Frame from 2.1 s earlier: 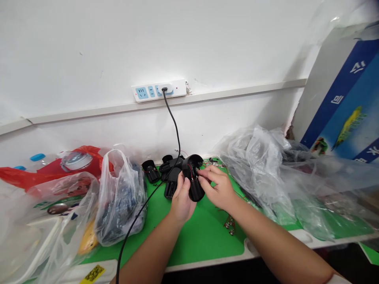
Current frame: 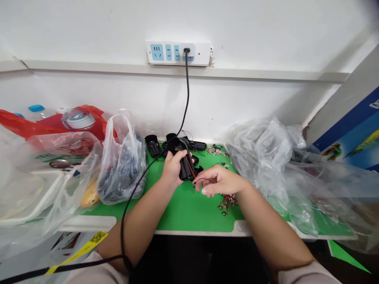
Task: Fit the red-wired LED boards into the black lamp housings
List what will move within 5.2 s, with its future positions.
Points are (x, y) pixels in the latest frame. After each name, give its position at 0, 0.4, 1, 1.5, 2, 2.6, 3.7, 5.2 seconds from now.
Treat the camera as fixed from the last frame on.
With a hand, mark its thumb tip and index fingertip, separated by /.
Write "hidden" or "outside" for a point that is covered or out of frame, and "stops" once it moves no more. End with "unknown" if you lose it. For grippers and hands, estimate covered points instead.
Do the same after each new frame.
black lamp housing with red wire: (184, 161) (184, 161) (187, 162) (189, 163) (192, 170) (192, 169) (193, 170) (189, 166)
small black wired switch: hidden hidden hidden hidden hidden (222, 168) (207, 162) (197, 161)
left hand: (187, 151)/(183, 150) (189, 152)/(182, 150) (194, 155)/(185, 150) (196, 156)/(188, 151) (200, 162)/(198, 154) (199, 162)/(196, 154) (201, 162)/(194, 156) (196, 160)/(187, 145)
right hand: (203, 192)/(195, 186) (202, 184)/(198, 186) (204, 192)/(211, 193) (207, 190)/(212, 191) (220, 184)/(218, 185) (227, 171)/(227, 173) (210, 167)/(207, 160) (198, 166)/(191, 165)

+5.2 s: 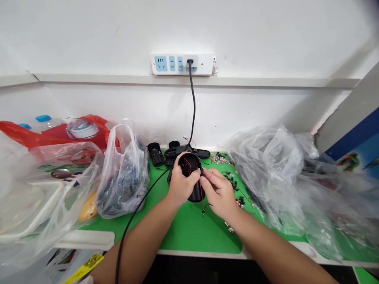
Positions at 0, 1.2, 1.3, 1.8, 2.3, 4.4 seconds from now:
black lamp housing with red wire: (193, 177) (201, 187) (203, 190) (209, 175) (198, 175) hidden
black lamp housing with red wire: (208, 184) (208, 184) (208, 184) (208, 184) (208, 184) (214, 199)
left hand: (200, 171)/(191, 154) (209, 179)/(206, 169) (212, 184)/(210, 171) (219, 192)/(214, 167) (203, 168)/(211, 170) outside
right hand: (203, 178)/(195, 176) (219, 165)/(212, 155) (218, 166)/(210, 155) (216, 175)/(214, 156) (226, 160)/(215, 155) (227, 181)/(227, 186)

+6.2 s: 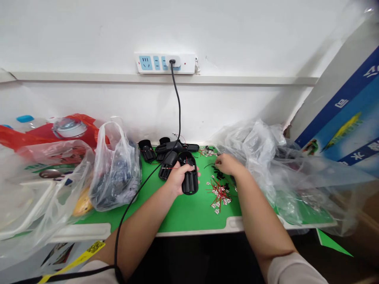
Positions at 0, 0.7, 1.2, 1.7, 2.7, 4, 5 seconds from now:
small black wired switch: hidden (211, 165) (208, 166) (201, 160) (198, 164) (194, 165) (196, 161)
left hand: (195, 168)/(190, 163) (194, 168)/(190, 163) (194, 167)/(189, 162) (194, 167)/(189, 161) (195, 166)/(187, 157) (190, 166)/(185, 154) (191, 164)/(183, 153)
right hand: (218, 166)/(218, 168) (216, 168)/(212, 168) (213, 170)/(210, 170) (202, 166)/(200, 159) (200, 165)/(198, 162) (193, 168)/(194, 163) (195, 165)/(196, 160)

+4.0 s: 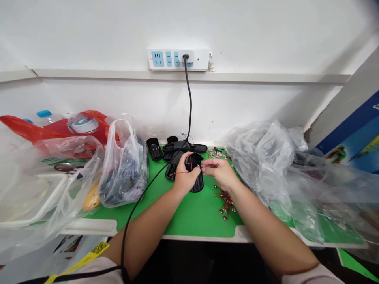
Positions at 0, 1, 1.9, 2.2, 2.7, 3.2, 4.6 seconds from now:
black lamp housing with red wire: (195, 174) (195, 172) (195, 174) (195, 174) (190, 171) (190, 174) (199, 184)
left hand: (198, 167)/(193, 154) (200, 166)/(192, 153) (202, 167)/(196, 157) (201, 167)/(194, 157) (196, 163)/(189, 156) (197, 167)/(191, 162) (208, 176)/(208, 170)
right hand: (201, 170)/(203, 165) (204, 167)/(205, 162) (202, 166)/(204, 167) (200, 166)/(201, 168) (197, 170)/(192, 163) (199, 173)/(192, 170) (205, 167)/(200, 152)

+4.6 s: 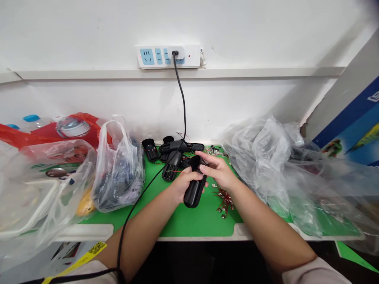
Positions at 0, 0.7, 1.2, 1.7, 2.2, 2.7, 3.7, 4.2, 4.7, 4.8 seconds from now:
black lamp housing with red wire: (195, 184) (196, 165) (195, 164) (195, 164) (202, 170) (201, 169) outside hidden hidden hidden
black lamp housing with red wire: (172, 166) (172, 166) (172, 166) (172, 166) (172, 166) (172, 166) (168, 170) (182, 161) (202, 235) (203, 246)
left hand: (204, 175)/(204, 169) (206, 172)/(204, 164) (205, 175)/(201, 160) (204, 174)/(201, 161) (209, 187)/(205, 159) (210, 183)/(203, 159) outside unknown
right hand: (200, 167)/(195, 152) (198, 169)/(196, 148) (194, 181)/(197, 149) (194, 183)/(196, 151) (207, 175)/(201, 154) (206, 175)/(200, 154) (180, 184)/(159, 182) (187, 169)/(177, 162) (207, 231)/(234, 217) (202, 243)/(232, 230)

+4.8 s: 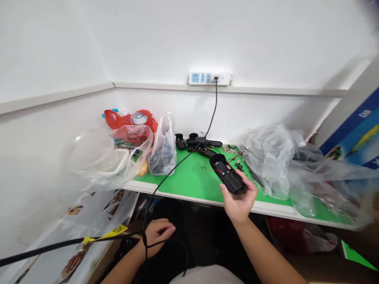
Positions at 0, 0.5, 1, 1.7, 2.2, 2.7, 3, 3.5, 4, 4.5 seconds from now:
black lamp housing with red wire: (228, 174) (224, 165) (220, 160) (216, 161) (212, 159) (208, 162) (208, 162) (210, 163) stops
small black wired switch: hidden hidden hidden hidden hidden hidden hidden hidden (240, 161) (226, 157)
left hand: (174, 227)/(171, 238) (226, 164)/(227, 160) (220, 165)/(219, 154) (218, 161)/(217, 156) (214, 156)/(214, 153) (213, 159)/(211, 156) (214, 159)/(209, 155) (215, 159)/(211, 157) (215, 161)/(212, 158) (217, 162)/(211, 157)
right hand: (223, 186)/(243, 179) (220, 187)/(228, 178) (215, 164)/(212, 165) (238, 163)/(238, 160) (227, 168)/(225, 166) (218, 179)/(213, 174) (225, 179)/(223, 169) (241, 159)/(239, 161) (241, 163)/(240, 164) (227, 158)/(226, 154)

